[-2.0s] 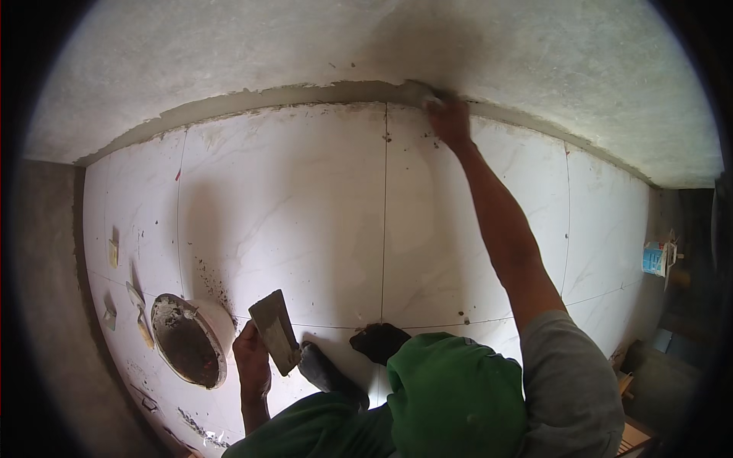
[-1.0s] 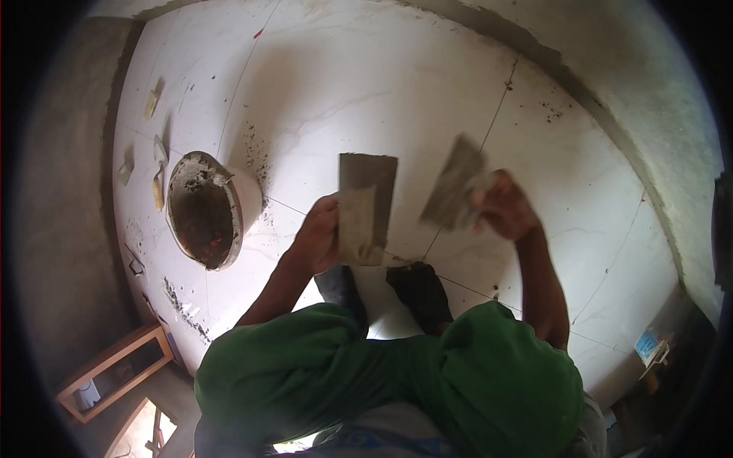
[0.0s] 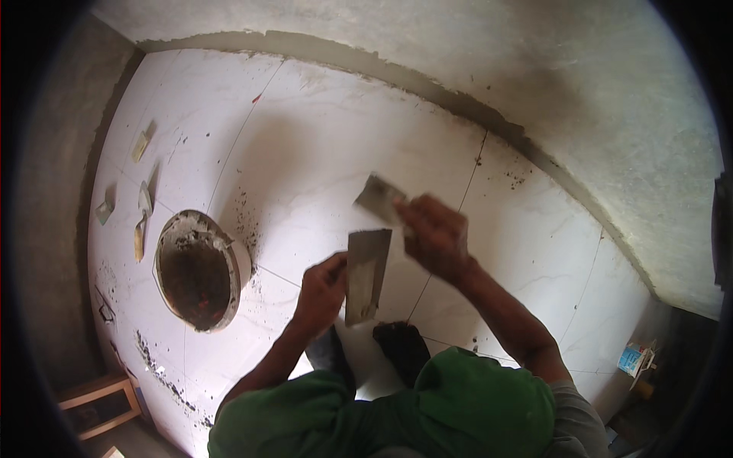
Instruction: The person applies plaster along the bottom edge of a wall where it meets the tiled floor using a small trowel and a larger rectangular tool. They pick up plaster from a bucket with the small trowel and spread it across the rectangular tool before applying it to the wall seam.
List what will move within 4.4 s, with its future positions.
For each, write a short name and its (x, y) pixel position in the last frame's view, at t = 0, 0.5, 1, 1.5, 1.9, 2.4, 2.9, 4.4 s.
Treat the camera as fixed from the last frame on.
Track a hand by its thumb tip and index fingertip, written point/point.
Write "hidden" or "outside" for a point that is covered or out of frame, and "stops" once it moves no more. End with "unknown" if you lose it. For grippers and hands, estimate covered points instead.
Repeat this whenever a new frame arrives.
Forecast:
small square plaster scraper: (381, 200) (477, 112) (464, 105) (489, 122) (430, 91) (506, 135) (501, 207) (378, 246)
large rectangular plastering trowel: (366, 276) (335, 282) (326, 278) (316, 287) (319, 287) (323, 286) (338, 279) (343, 264)
left hand: (354, 267)/(363, 258) (328, 277)/(336, 267) (321, 275)/(328, 262) (309, 288)/(318, 270) (313, 283)/(320, 267) (320, 282)/(326, 268) (327, 282)/(341, 270) (339, 263)/(345, 243)
right hand: (412, 219)/(397, 199) (474, 127)/(482, 134) (464, 117)/(469, 124) (485, 131)/(489, 142) (431, 105)/(433, 110) (507, 144)/(512, 153) (507, 216)/(502, 220) (391, 274)/(373, 254)

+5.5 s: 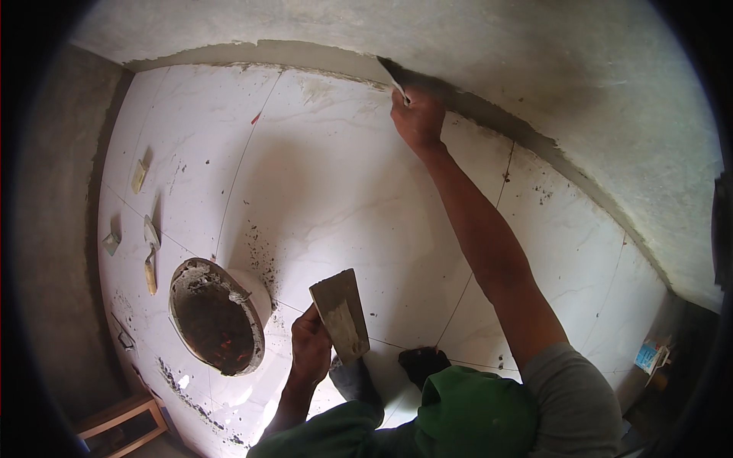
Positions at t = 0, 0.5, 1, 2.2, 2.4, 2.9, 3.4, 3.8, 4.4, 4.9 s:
small square plaster scraper: (394, 80) (467, 101) (419, 86) (473, 106) (511, 135) (419, 309) (417, 292) (401, 335) (527, 172) (537, 156)
large rectangular plastering trowel: (340, 316) (335, 318) (336, 319) (341, 321) (345, 318) (393, 314) (364, 300) (329, 293) (367, 317) (350, 328)
left hand: (334, 318)/(339, 300) (327, 321)/(332, 299) (328, 322)/(332, 300) (329, 329)/(336, 308) (337, 323)/(344, 302) (382, 314)/(397, 303) (345, 303)/(365, 291) (317, 304)/(326, 276) (365, 319)/(371, 298) (350, 333)/(353, 309)
right hand: (396, 92)/(403, 95) (469, 109)/(475, 121) (414, 99)/(420, 105) (468, 114)/(476, 123) (513, 146)/(513, 154) (436, 299)/(420, 304) (432, 304)/(431, 288) (429, 343)/(414, 334) (524, 186)/(528, 185) (537, 162)/(537, 165)

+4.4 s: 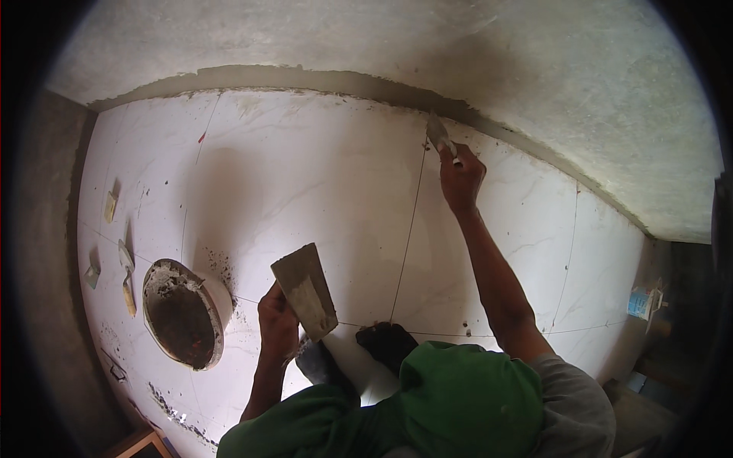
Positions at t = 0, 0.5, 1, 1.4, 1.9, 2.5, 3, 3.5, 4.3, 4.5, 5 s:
small square plaster scraper: (440, 135) (454, 121) (436, 118) (435, 113) (393, 97) (485, 128) (351, 284) (366, 266) (488, 146) (472, 119) (475, 119)
large rectangular plastering trowel: (305, 291) (292, 303) (286, 311) (279, 310) (287, 303) (291, 299) (320, 290) (273, 278) (311, 295) (302, 299) (299, 296)
left hand: (303, 292)/(306, 273) (292, 308)/(292, 285) (282, 314)/(284, 294) (272, 316)/(272, 293) (279, 306)/(280, 284) (288, 298)/(290, 280) (312, 292)/(325, 275) (268, 287)/(275, 263) (307, 295)/(314, 281) (296, 298)/(301, 281) (296, 297)/(300, 280)
right hand: (440, 149)/(445, 147) (454, 126)/(457, 130) (434, 123)/(438, 131) (430, 120)/(437, 122) (396, 108)/(403, 114) (492, 138)/(495, 143) (374, 269)/(359, 275) (379, 278)/(373, 266) (496, 161)/(493, 151) (486, 133)/(482, 128) (486, 138)/(482, 131)

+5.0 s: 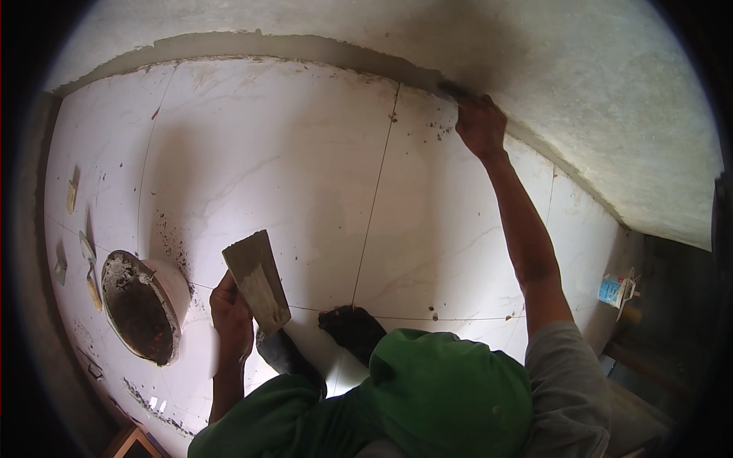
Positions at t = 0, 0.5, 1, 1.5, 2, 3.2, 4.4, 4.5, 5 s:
small square plaster scraper: (456, 93) (459, 94) (460, 89) (360, 188) (325, 234) (140, 267) (201, 292) (206, 279) (117, 299)
large rectangular plastering trowel: (257, 282) (258, 285) (252, 287) (268, 281) (143, 323) (106, 299) (112, 313) (117, 321) (157, 311)
plaster bucket: (143, 307) (143, 307) (143, 307) (143, 307) (143, 307) (147, 284) (156, 278) (157, 282) (135, 294)
left hand: (253, 283)/(257, 264) (251, 286)/(255, 266) (247, 289)/(252, 269) (248, 282)/(265, 269) (128, 356)/(139, 323) (103, 313)/(103, 290) (113, 322)/(116, 301) (119, 331)/(119, 313) (146, 318)/(154, 292)
right hand: (466, 113)/(462, 105) (464, 106)/(466, 108) (478, 96)/(474, 93) (383, 173)/(376, 174) (331, 219)/(324, 217) (145, 256)/(145, 257) (188, 275)/(187, 261) (206, 261)/(189, 249) (143, 305)/(121, 299)

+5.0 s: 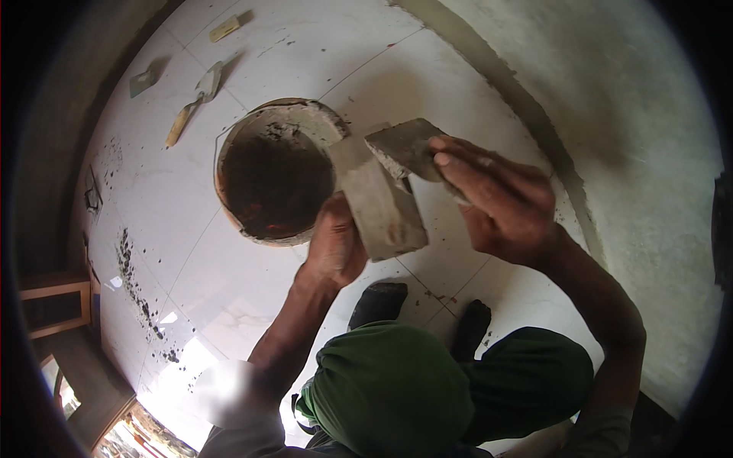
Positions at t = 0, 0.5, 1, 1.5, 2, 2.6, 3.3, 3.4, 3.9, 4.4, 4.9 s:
small square plaster scraper: (410, 151) (570, 211) (586, 258) (565, 259) (579, 258) (577, 215) (590, 218) (593, 223) (588, 220) (579, 206) (583, 204)
large rectangular plastering trowel: (377, 195) (498, 184) (552, 193) (559, 238) (562, 235) (485, 241) (500, 254) (494, 253) (492, 258) (505, 262) (501, 262)
left hand: (356, 190)/(384, 177) (484, 178)/(501, 179) (553, 189)/(555, 186) (562, 234)/(564, 228) (561, 223)/(564, 225) (486, 230)/(487, 225) (497, 242)/(500, 239) (493, 242)/(497, 237) (491, 246)/(494, 241) (504, 251)/(501, 244) (499, 252)/(499, 243)
right hand: (468, 185)/(448, 161) (572, 244)/(580, 222) (585, 273)/(588, 266) (567, 282)/(574, 276) (575, 283)/(585, 272) (578, 229)/(579, 220) (588, 234)/(587, 223) (591, 235)/(590, 223) (593, 234)/(592, 232) (581, 221)/(579, 216) (592, 218)/(591, 219)

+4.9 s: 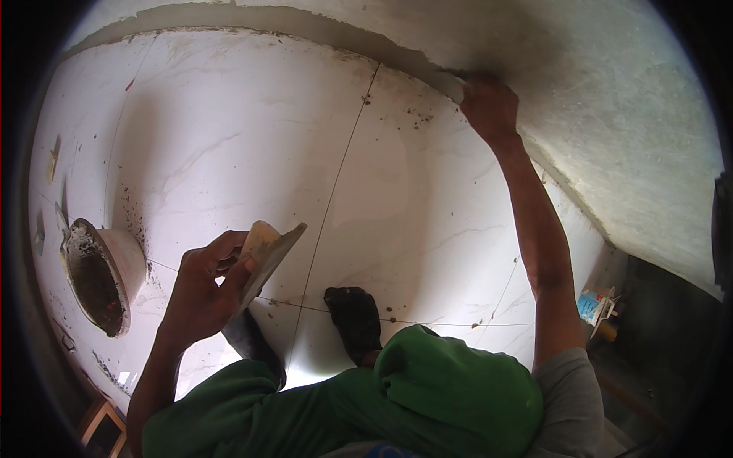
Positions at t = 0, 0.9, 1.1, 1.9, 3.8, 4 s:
small square plaster scraper: (451, 84) (470, 102) (402, 163) (352, 215) (382, 67) (424, 80)
large rectangular plastering trowel: (269, 266) (242, 249) (263, 225) (269, 171) (247, 211) (230, 215)
left hand: (251, 260)/(259, 241) (235, 241)/(246, 227) (246, 224)/(266, 212) (261, 178)/(278, 159) (239, 211)/(245, 188) (223, 217)/(229, 193)
right hand: (476, 97)/(476, 98) (465, 113)/(470, 114) (421, 171)/(414, 175) (377, 245)/(373, 222) (399, 84)/(404, 90) (417, 91)/(421, 100)

